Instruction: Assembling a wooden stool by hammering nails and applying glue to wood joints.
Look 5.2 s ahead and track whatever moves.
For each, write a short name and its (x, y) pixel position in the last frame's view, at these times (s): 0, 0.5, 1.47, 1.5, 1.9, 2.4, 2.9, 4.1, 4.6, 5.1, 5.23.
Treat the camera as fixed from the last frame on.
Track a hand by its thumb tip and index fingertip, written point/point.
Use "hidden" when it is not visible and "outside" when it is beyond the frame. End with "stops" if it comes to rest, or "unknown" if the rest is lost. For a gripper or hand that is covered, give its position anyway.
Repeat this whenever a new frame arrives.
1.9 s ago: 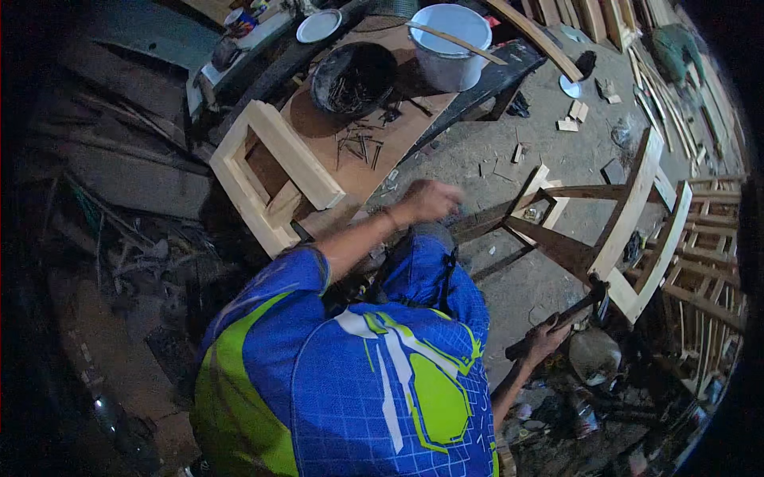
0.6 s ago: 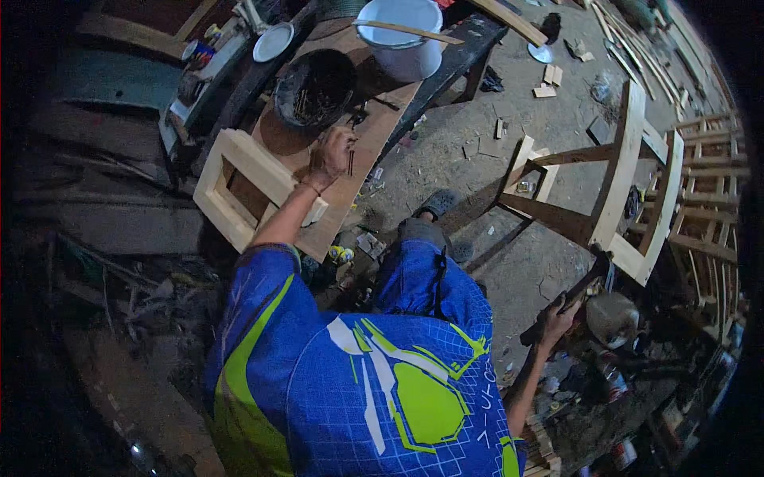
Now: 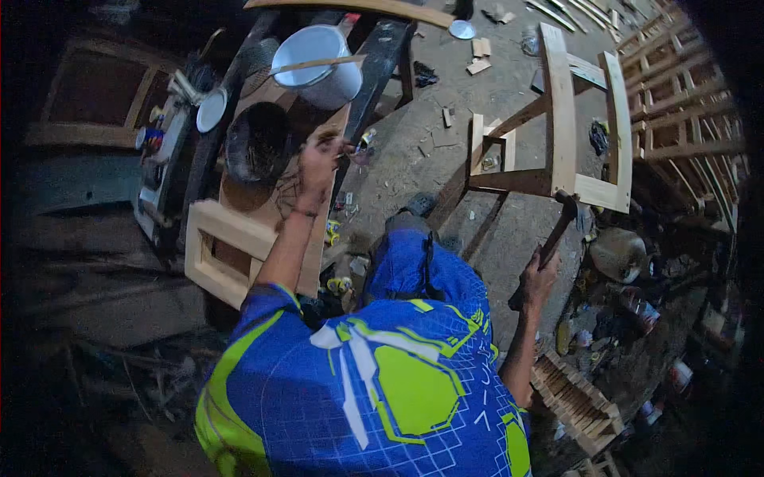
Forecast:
claw hammer with wooden handle: (555, 236) (567, 252) (555, 256) (556, 254) (564, 248) (586, 259) (592, 253) (527, 242) (603, 430) (590, 392) (587, 258)
metal nail: (338, 145) (292, 191) (463, 168) (471, 168) (587, 192) (587, 203) (592, 211) (584, 214) stops
left hand: (336, 141)/(335, 136) (292, 201)/(288, 196) (424, 181)/(426, 172) (457, 176)/(460, 167) (578, 188)/(590, 187) (584, 196)/(593, 198) (583, 208)/(595, 206) (570, 205)/(606, 198) (566, 205)/(603, 196) stops
right hand: (538, 252)/(545, 250) (551, 256)/(564, 254) (541, 264)/(543, 266) (543, 264)/(544, 265) (547, 261)/(547, 264) (564, 271)/(562, 274) (572, 265)/(573, 269) (524, 268)/(531, 270) (587, 344)/(595, 331) (589, 342)/(603, 332) (560, 276)/(556, 283)

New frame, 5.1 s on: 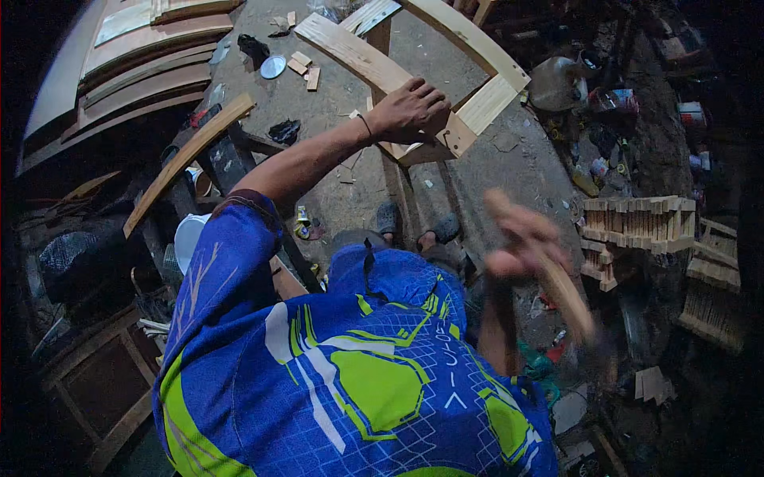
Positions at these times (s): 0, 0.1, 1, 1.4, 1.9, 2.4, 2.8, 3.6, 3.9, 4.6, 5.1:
claw hammer with wooden handle: (563, 292) (484, 166) (599, 323) (485, 177) (509, 182) (495, 162) (473, 214) (470, 215) (499, 215) (546, 209) (515, 218)
small bunch of metal nails: hidden hidden hidden hidden hidden hidden (286, 315) (328, 266) (446, 142) (475, 149) (483, 157)
left hand: (430, 141)/(447, 102) (429, 142)/(448, 102) (438, 141)/(452, 101) (437, 130)/(452, 94) (358, 258)/(357, 254) (299, 316)/(296, 317) (292, 318)/(282, 315) (328, 274)/(325, 269) (434, 149)/(440, 146) (457, 146)/(470, 140) (467, 147)/(475, 146)
right hand: (526, 254)/(532, 235) (473, 205)/(478, 209) (519, 212)/(508, 195) (472, 204)/(482, 199) (497, 186)/(500, 182) (494, 181)/(500, 181) (474, 226)/(478, 231) (464, 228)/(465, 233) (489, 231)/(490, 232) (528, 236)/(528, 234) (492, 239)/(497, 241)

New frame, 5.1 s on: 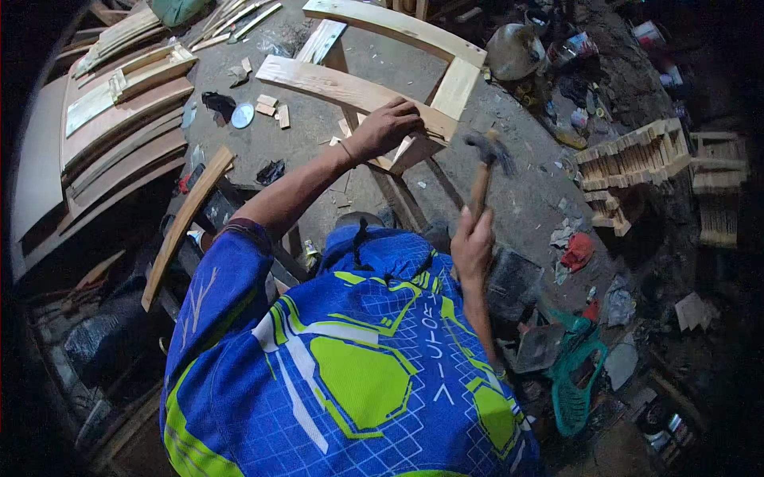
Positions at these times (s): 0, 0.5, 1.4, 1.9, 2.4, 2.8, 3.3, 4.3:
claw hammer with wooden handle: (481, 182) (496, 180) (511, 183) (675, 354) (515, 198) (478, 174) (531, 107) (669, 42)
small bunch of metal nails: (430, 132) (415, 122) (425, 121) (429, 132) (422, 113) (441, 82) (467, 62) (467, 64)
left hand: (411, 129)/(419, 125) (397, 119)/(401, 114) (408, 124)/(412, 119) (416, 132)/(420, 127) (407, 119)/(408, 115) (427, 92)/(426, 85) (459, 71)/(455, 65) (463, 76)/(459, 69)
right hand: (462, 209)/(471, 211) (482, 210)/(486, 210) (488, 200)/(491, 207) (682, 381)/(690, 304) (480, 209)/(487, 202) (478, 194)/(479, 187) (540, 128)/(539, 126) (640, 45)/(629, 32)

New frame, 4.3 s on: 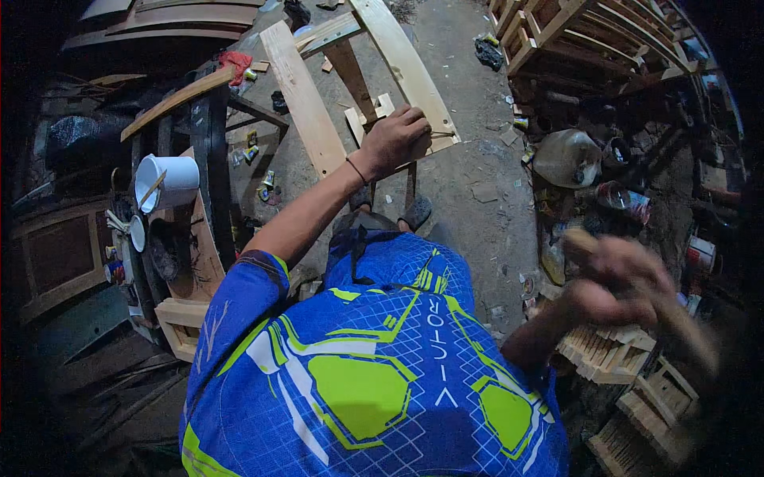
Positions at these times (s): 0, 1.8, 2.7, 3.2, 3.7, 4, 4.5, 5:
claw hammer with wooden handle: (668, 316) (624, 171) (505, 173) (362, 67) outside (322, 97) outside (329, 40)
small bunch of metal nails: (439, 134) (436, 126) (415, 92) (287, 99) (276, 119) stops
left hand: (426, 142)/(424, 133) (425, 132)/(419, 127) (405, 97)/(400, 104) (284, 110)/(279, 113) (273, 128)/(270, 132) (271, 132)/(269, 137) stops
right hand: (623, 279)/(630, 252) (595, 192)/(588, 183) (492, 194)/(493, 190) (391, 87)/(391, 77) outside (360, 111)/(364, 100) outside (356, 83)/(362, 73)

